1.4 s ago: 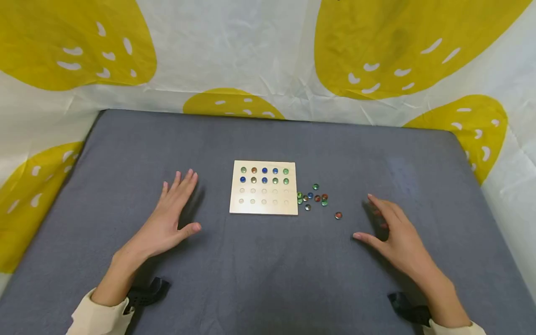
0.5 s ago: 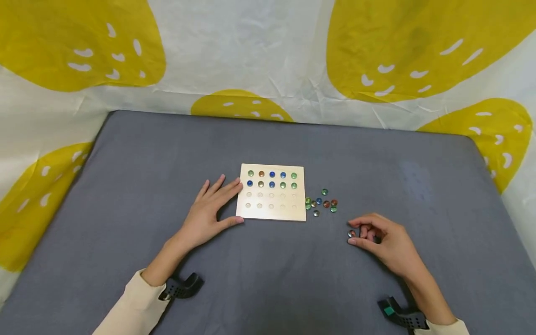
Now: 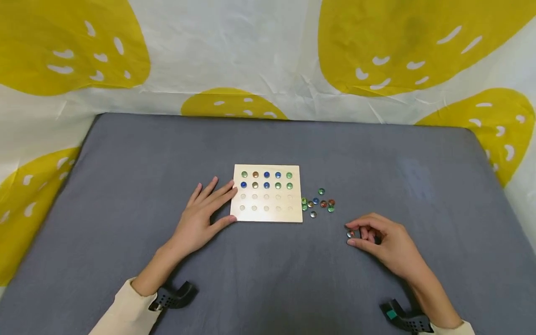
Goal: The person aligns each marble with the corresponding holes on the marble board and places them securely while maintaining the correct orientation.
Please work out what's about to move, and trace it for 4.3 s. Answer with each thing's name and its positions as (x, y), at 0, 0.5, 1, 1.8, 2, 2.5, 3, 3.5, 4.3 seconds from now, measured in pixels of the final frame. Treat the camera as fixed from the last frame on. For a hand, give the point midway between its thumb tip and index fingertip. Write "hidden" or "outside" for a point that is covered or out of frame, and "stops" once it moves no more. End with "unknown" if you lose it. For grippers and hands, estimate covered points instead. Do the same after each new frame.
red glass marble: (350, 234) (349, 235) (348, 233) (311, 215) (289, 207) (252, 196) (240, 194) stops
right hand: (355, 236) (357, 236) (357, 237) (321, 219) (296, 210) (257, 199) (245, 194) stops

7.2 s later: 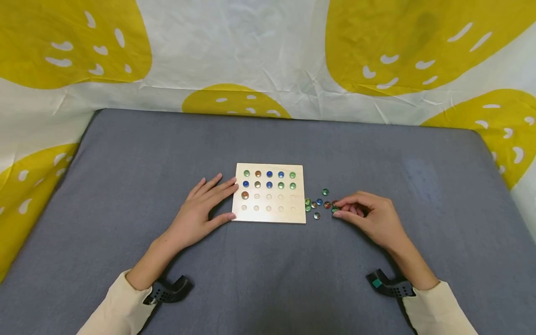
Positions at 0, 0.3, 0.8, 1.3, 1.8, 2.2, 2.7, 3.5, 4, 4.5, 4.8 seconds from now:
green glass marble: (335, 210) (335, 211) (335, 213) (336, 214) (336, 215) (335, 214) (328, 211) (290, 200) (268, 197) (258, 200) (259, 199)
right hand: (344, 212) (341, 213) (342, 216) (341, 217) (341, 219) (341, 218) (333, 215) (293, 204) (271, 199) (261, 202) (261, 202)

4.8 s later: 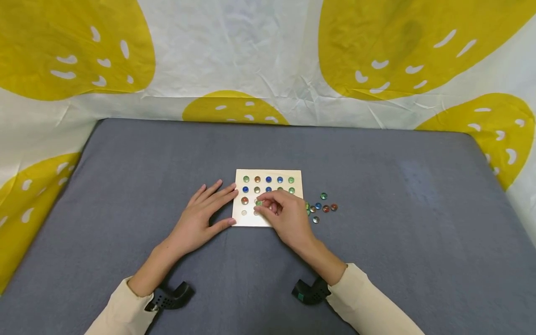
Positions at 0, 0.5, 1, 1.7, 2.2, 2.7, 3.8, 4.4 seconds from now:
right hand: (261, 206) (261, 204) (261, 203) (262, 202) (262, 202) (266, 200) (332, 189) (330, 195)

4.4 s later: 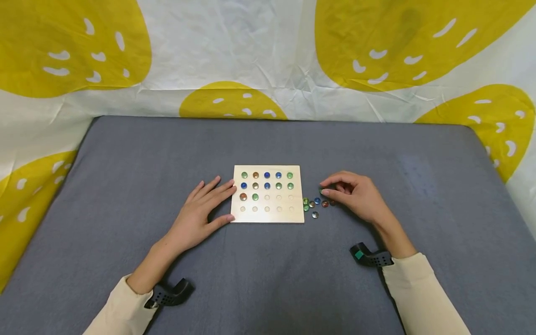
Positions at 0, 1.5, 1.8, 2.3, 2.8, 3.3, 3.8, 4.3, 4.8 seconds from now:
green glass marble: (322, 189) (322, 186) (322, 185) (322, 185) (322, 183) (318, 179) (297, 184) (279, 192) (269, 199)
right hand: (329, 189) (327, 187) (326, 187) (326, 186) (326, 185) (322, 181) (300, 186) (283, 194) (272, 200)

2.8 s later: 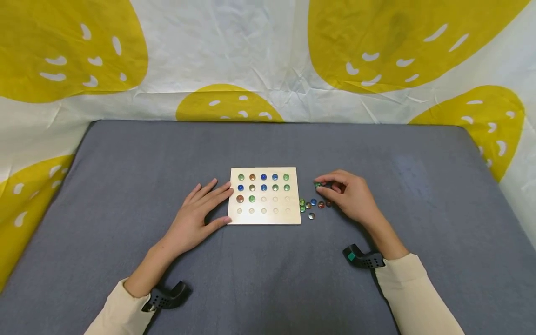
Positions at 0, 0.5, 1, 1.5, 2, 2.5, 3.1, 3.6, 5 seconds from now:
green glass marble: (318, 184) (314, 180) (293, 185) (275, 194) (266, 200) stops
right hand: (322, 186) (318, 182) (296, 187) (279, 196) (268, 201) (266, 202) (267, 200) (267, 199) (322, 187)

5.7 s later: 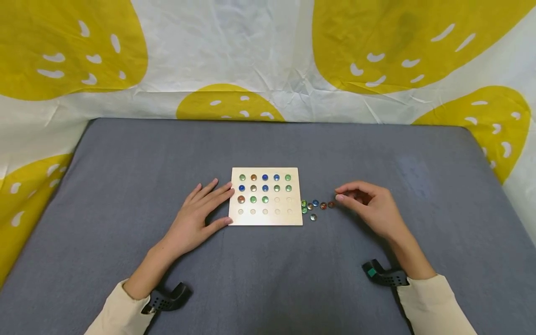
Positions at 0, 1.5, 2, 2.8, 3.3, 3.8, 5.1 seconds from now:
red glass marble: (331, 205) (331, 204) (331, 204) (331, 203) (332, 203) (332, 201) (318, 195)
right hand: (342, 196) (337, 206) (337, 207) unknown

